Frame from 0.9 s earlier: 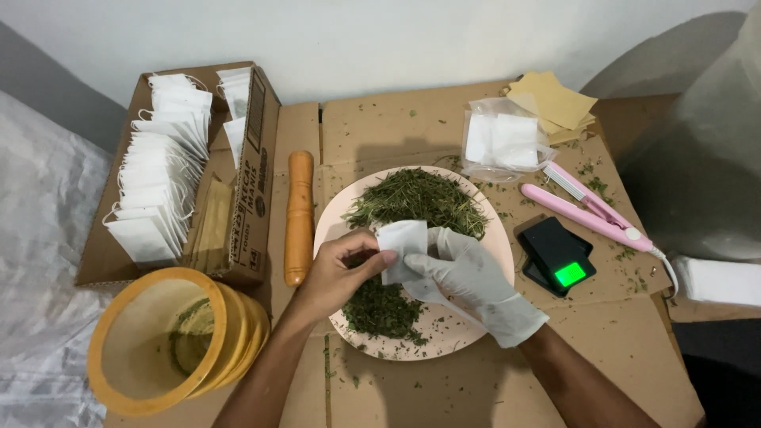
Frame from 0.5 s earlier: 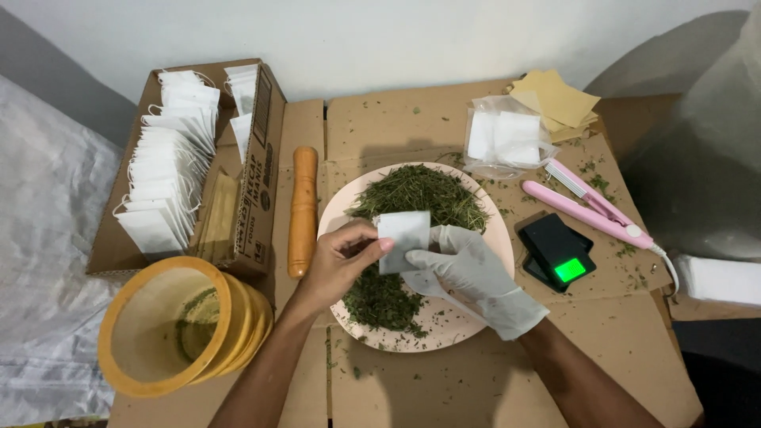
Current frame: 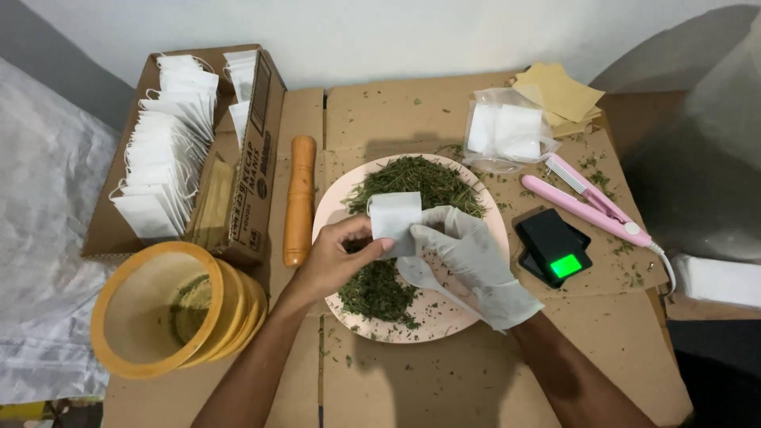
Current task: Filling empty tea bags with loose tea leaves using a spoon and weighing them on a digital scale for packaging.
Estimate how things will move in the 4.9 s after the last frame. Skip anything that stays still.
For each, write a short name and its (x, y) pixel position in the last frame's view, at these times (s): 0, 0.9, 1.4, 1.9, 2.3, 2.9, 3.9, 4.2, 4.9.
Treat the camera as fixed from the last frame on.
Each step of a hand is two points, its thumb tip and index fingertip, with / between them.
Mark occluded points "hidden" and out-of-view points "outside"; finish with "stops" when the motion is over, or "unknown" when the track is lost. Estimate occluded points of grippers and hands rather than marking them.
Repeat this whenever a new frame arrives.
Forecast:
filled white tea bag: (396, 224) (396, 233) (400, 228) (405, 233) (538, 207) (554, 222) (549, 212) (399, 199) (136, 166)
left hand: (389, 241)/(390, 237) (396, 246)/(401, 232) (399, 250)/(391, 248) (400, 261)/(396, 254) (383, 229)/(391, 214) (392, 239)/(396, 210) (389, 232)/(395, 212) (391, 223)/(345, 159) (120, 169)/(119, 154)
right hand: (409, 237)/(413, 226) (404, 230)/(407, 219) (406, 227)/(412, 217) (419, 215)/(423, 208) (550, 180)/(555, 178) (590, 207)/(602, 212) (564, 207)/(587, 176) (412, 191)/(417, 175) (161, 149)/(156, 150)

